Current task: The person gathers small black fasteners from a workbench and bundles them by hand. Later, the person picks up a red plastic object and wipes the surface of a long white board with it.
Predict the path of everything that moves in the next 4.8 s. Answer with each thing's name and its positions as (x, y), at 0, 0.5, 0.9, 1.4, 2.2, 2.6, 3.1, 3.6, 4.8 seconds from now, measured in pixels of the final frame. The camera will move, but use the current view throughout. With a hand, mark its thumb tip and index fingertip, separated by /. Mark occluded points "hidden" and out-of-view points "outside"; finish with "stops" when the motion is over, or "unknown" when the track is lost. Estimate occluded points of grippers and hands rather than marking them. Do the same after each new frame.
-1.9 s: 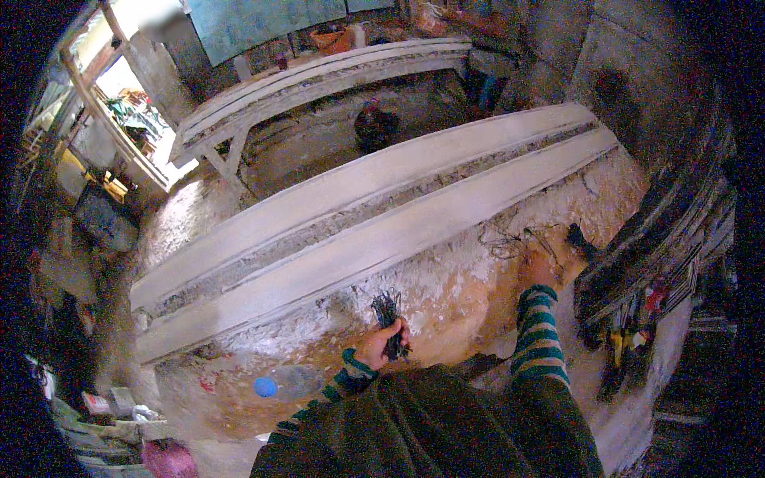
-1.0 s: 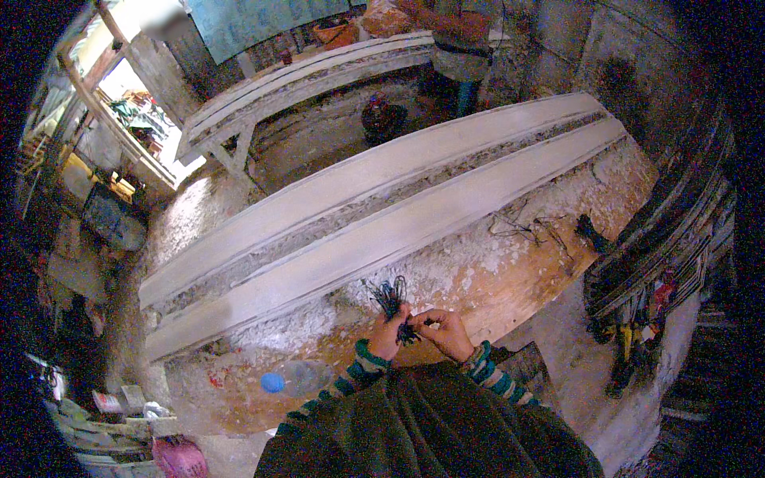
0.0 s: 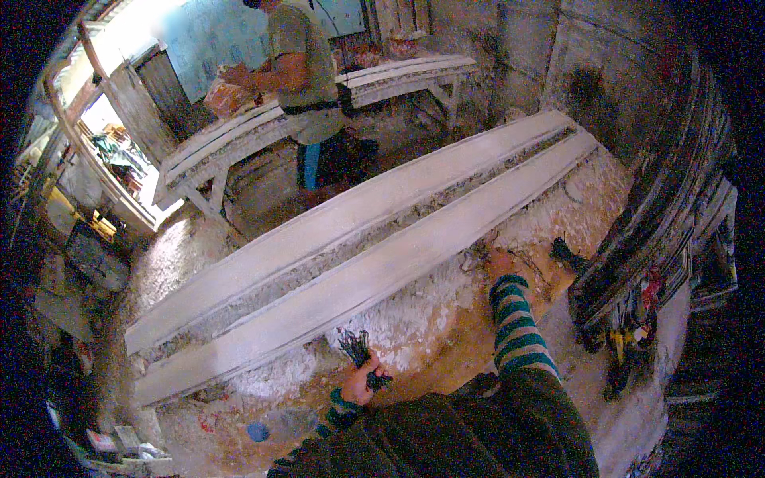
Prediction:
bundle of black wire fasteners: (363, 360) (364, 359) (367, 360) (365, 362) (368, 361) (376, 368) (385, 369) (383, 369) (375, 362)
thin black wire fastener: hidden (484, 265) (452, 322) (412, 362) (389, 368) (402, 361) (392, 358) hidden hidden
left hand: (375, 359)/(374, 360) (376, 359)/(376, 360) (377, 362)/(375, 359) (377, 361)/(380, 351) (375, 356)/(379, 357) (384, 363)/(389, 360) (398, 371)/(399, 365) (389, 366)/(396, 369) (383, 360)/(389, 356)
right hand: (487, 261)/(488, 244) (488, 265)/(488, 261) (451, 320)/(448, 307) (410, 354)/(407, 345) (388, 371)/(390, 366) (403, 341)/(404, 336) (395, 344)/(396, 338) (468, 296)/(470, 277) (480, 281)/(480, 279)

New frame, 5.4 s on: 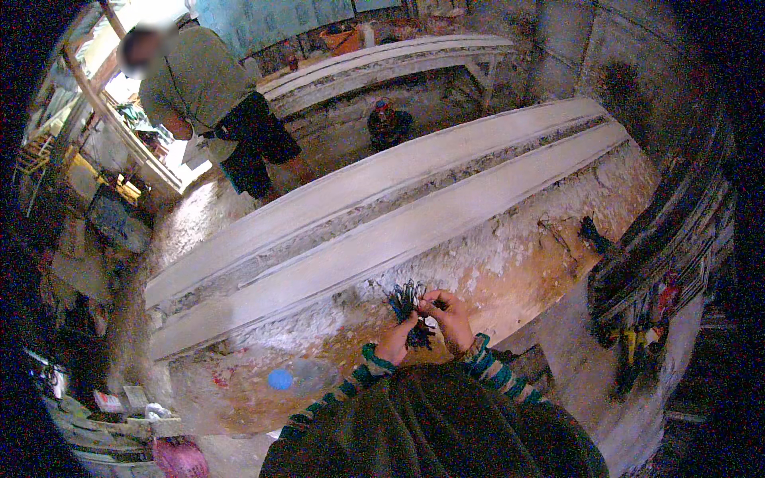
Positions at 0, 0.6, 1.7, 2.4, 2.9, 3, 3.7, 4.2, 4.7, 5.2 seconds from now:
bundle of black wire fasteners: (409, 314) (401, 324) (399, 320) (395, 319) (403, 317) (404, 316) (394, 317) (393, 318) (404, 318) (402, 321)
thin black wire fastener: (418, 299) (434, 297) (417, 331) hidden hidden hidden hidden hidden hidden hidden
thin black wire fastener: (556, 237) (556, 237) (556, 237) (556, 237) (556, 237) (556, 237) (556, 237) (551, 239) (473, 308) (419, 334)
left hand: (413, 311)/(423, 308) (411, 319)/(413, 323) (404, 315)/(410, 323) (378, 310)/(402, 314) (397, 308)/(409, 313) (401, 307)/(410, 312) (391, 308)/(400, 310) (390, 308)/(398, 319) (407, 312)/(412, 311) (415, 323)/(416, 317)
right hand: (422, 305)/(423, 304) (437, 308)/(437, 306) (416, 340)/(417, 338) (531, 246)/(533, 239) (486, 279)/(488, 271) (458, 302)/(459, 294) (518, 261)/(519, 253) (559, 260)/(563, 257) (475, 306)/(476, 301) (422, 338)/(426, 335)

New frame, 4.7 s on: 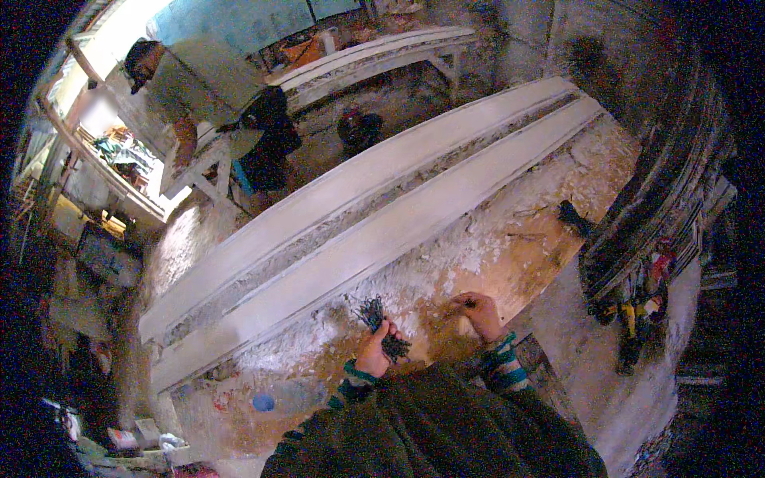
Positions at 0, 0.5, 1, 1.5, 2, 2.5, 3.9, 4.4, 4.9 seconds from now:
bundle of black wire fasteners: (382, 329) (381, 331) (377, 333) (373, 330) (370, 335) (374, 334) (386, 344) (397, 343) (398, 342)
thin black wire fastener: (452, 311) (397, 345) (402, 343) (397, 337) (403, 321) (399, 349) hidden hidden hidden
left hand: (384, 322)/(389, 321) (394, 332)/(395, 326) (379, 325)/(387, 330) (376, 322)/(384, 325) (376, 330)/(382, 327) (382, 331)/(378, 327) (397, 342)/(400, 337) (403, 353)/(405, 337) (398, 345)/(403, 328)
right hand: (455, 307)/(456, 302) (402, 347)/(406, 343) (402, 349)/(402, 349) (409, 342)/(411, 341) (427, 331)/(431, 331) (415, 346)/(420, 348) (396, 369)/(388, 362) (392, 376)/(375, 364) (391, 359)/(387, 353)

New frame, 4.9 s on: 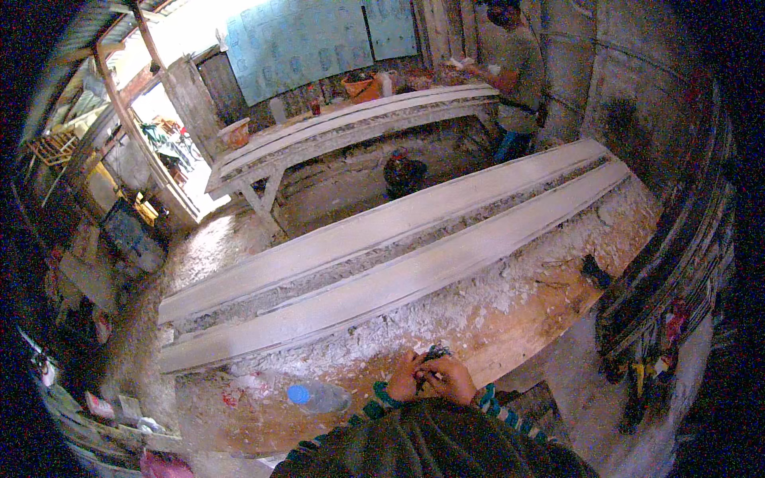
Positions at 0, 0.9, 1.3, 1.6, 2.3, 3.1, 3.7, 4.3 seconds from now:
bundle of black wire fasteners: (428, 364) (433, 362) (434, 365) (437, 366) (432, 366) (435, 365) (443, 364) (448, 365)
left hand: (424, 370)/(432, 354) (427, 367)/(431, 349) (423, 368)/(431, 355) (423, 373)/(433, 360) (423, 366)/(429, 357) (436, 364)/(438, 356) (438, 361)/(436, 359) (443, 359)/(441, 359)
right hand: (422, 376)/(419, 370) (426, 368)/(428, 362) (429, 367)/(429, 359) (431, 368)/(430, 359) (432, 369)/(436, 363) (443, 366)/(445, 360) (441, 364)/(442, 359) (445, 362)/(451, 358)

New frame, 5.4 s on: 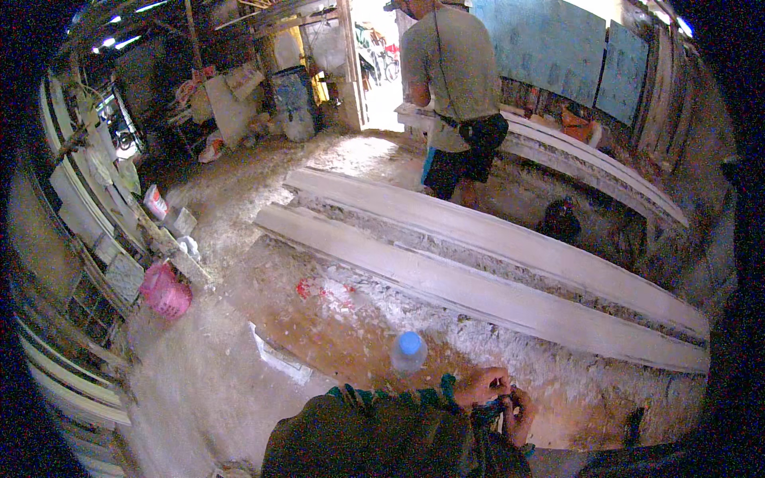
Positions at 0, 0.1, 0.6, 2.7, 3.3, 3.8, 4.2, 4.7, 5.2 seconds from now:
bundle of black wire fasteners: (498, 406) (500, 408) (502, 408) (506, 395) (554, 422) (620, 409) stops
left hand: (507, 391)/(504, 389) (506, 394)/(503, 391) (509, 395)/(505, 393) (503, 390)/(502, 388) (490, 393)/(499, 394) (469, 395)/(476, 403) (480, 397)/(488, 404) (453, 417)/(460, 426) (369, 344)/(377, 331)
right hand: (507, 399)/(509, 398) (506, 401)/(508, 402) (511, 401)/(512, 407) (495, 400)/(502, 395) (569, 416)/(572, 417) (588, 406)/(598, 397) (497, 414)/(502, 400) (495, 417)/(500, 404) (463, 409)/(468, 396)

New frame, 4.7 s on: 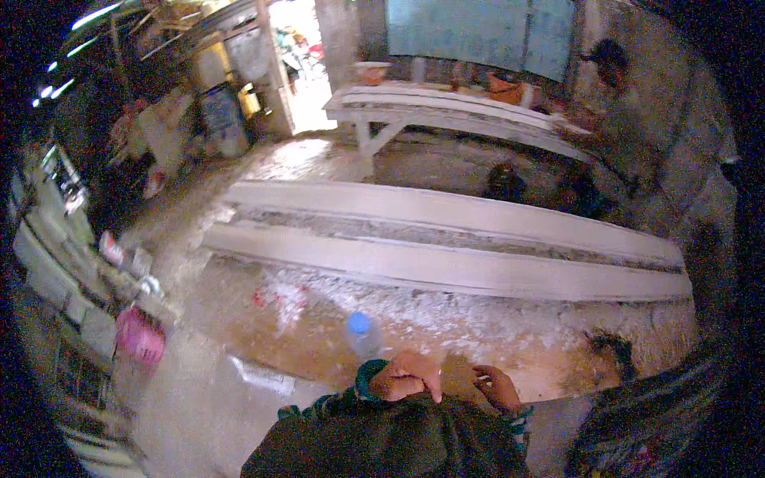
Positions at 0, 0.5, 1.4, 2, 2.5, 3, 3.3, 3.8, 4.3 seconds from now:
red plastic scraper: (279, 298) (279, 298) (294, 298) (280, 328) (286, 344) (279, 343) (275, 342) (284, 344) (288, 346)
left hand: (421, 388)/(432, 397) (327, 336)/(332, 322) (280, 301)/(274, 297) (274, 340)/(274, 314) (285, 349)/(285, 330) (285, 352)/(279, 344) (282, 352)/(275, 341) (288, 349)/(283, 342) (284, 341)/(286, 327)
right hand: (475, 383)/(477, 369) (440, 381)/(442, 368) (344, 391)/(349, 377) (307, 350)/(306, 326) (311, 356)/(303, 334) (286, 350)/(290, 326) (290, 345)/(292, 328) (301, 348)/(299, 329) (304, 355)/(301, 330)

